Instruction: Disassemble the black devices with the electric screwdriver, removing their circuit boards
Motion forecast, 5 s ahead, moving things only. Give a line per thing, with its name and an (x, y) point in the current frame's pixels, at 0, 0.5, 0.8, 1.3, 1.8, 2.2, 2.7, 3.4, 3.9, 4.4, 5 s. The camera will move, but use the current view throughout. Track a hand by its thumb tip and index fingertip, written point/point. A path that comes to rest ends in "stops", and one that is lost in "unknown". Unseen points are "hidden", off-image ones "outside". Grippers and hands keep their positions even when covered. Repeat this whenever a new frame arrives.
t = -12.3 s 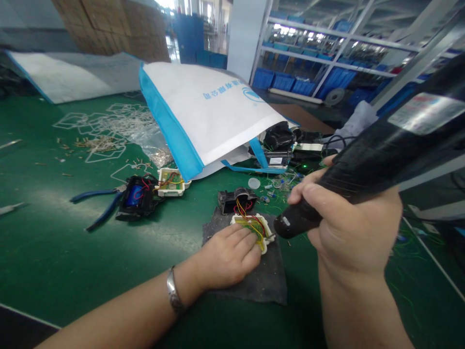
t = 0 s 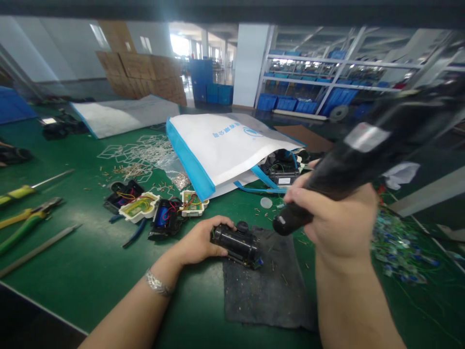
black electric screwdriver: (352, 163) (387, 194) (404, 209) (428, 230) stops
black device with white circuit board cover: (237, 243) (240, 245) (245, 245) (243, 224) (245, 229) (242, 228) (236, 230) (239, 232) (239, 235) (243, 238) (240, 231)
green wire with blue seal: (259, 262) (259, 262) (259, 262) (262, 224) (267, 229) (262, 231) (256, 233) (256, 235) (260, 236) (264, 239) (302, 218)
left hand: (228, 253)/(234, 228) (229, 255)/(239, 232) (233, 255)/(236, 236) (245, 241)/(235, 228) (247, 248)/(238, 230) (246, 248)/(240, 222) (238, 229)/(240, 222) (245, 256)/(243, 224) (242, 255)/(250, 216) (241, 256)/(255, 220) (235, 248)/(246, 215)

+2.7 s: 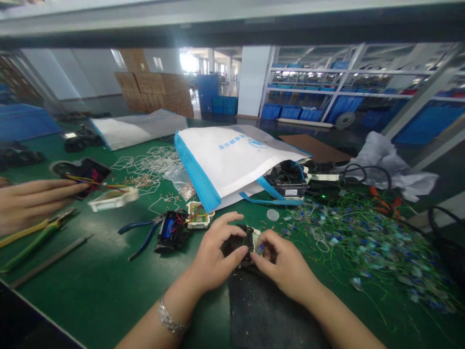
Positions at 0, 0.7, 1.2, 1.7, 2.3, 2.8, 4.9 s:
black device with white circuit board cover: (241, 246) (244, 248) (245, 250) (249, 254) (245, 246) (231, 234) (234, 240)
green wire with blue seal: (262, 249) (262, 252) (266, 252) (271, 256) (310, 234) hidden hidden
left hand: (243, 245)/(245, 238) (251, 275)/(248, 239) (248, 273)/(256, 231) (247, 273)/(260, 235) (240, 265)/(252, 230) (240, 241)/(232, 210) (238, 236)/(240, 223)
right hand: (255, 252)/(260, 253) (258, 255)/(263, 258) (262, 253)/(265, 260) (269, 260)/(270, 261) (308, 230)/(311, 234) (335, 224)/(348, 203) (311, 222)/(313, 205)

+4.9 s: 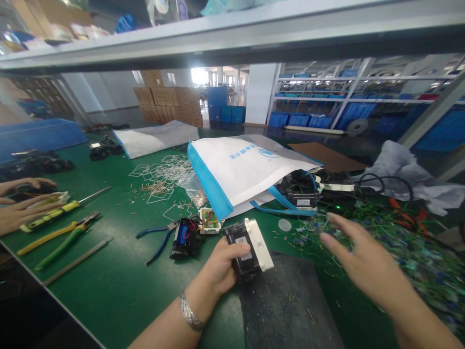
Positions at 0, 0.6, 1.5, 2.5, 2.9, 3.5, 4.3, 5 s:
black device with white circuit board cover: (248, 250) (266, 269) (269, 269) (271, 269) (271, 268) (268, 269) (262, 254) (260, 254)
left hand: (252, 246)/(254, 233) (275, 273)/(273, 252) (276, 283)/(273, 251) (268, 277)/(265, 244) (269, 288)/(268, 246) (267, 283)/(268, 244) (256, 258)/(253, 230) (252, 259)/(250, 226)
right hand: (326, 235)/(327, 217) (274, 268)/(271, 235) (278, 278)/(271, 237) (288, 255)/(278, 238) (285, 249)/(276, 244) (291, 254)/(279, 248) (294, 292)/(294, 299) (299, 283)/(289, 284)

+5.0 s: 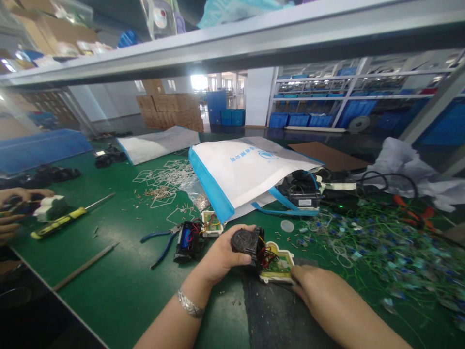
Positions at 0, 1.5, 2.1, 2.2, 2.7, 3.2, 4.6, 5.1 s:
black device with white circuit board cover: (262, 256) (262, 255) (262, 245) (262, 245) (273, 242) (280, 239) (283, 269) (279, 261)
thin white gasket: hidden hidden hidden hidden (266, 276) (268, 286) hidden hidden
left hand: (253, 260)/(251, 228) (241, 247)/(245, 233) (265, 264)/(268, 269) (260, 257)/(260, 262) (259, 288)/(257, 287) (263, 298)/(260, 300) (226, 196)/(225, 180) (314, 320)/(315, 304)
right hand: (302, 284)/(292, 286) (288, 277)/(281, 259) (283, 264)/(283, 256) (283, 258)/(286, 255) (296, 233)/(287, 241) (301, 231)/(283, 239) unknown

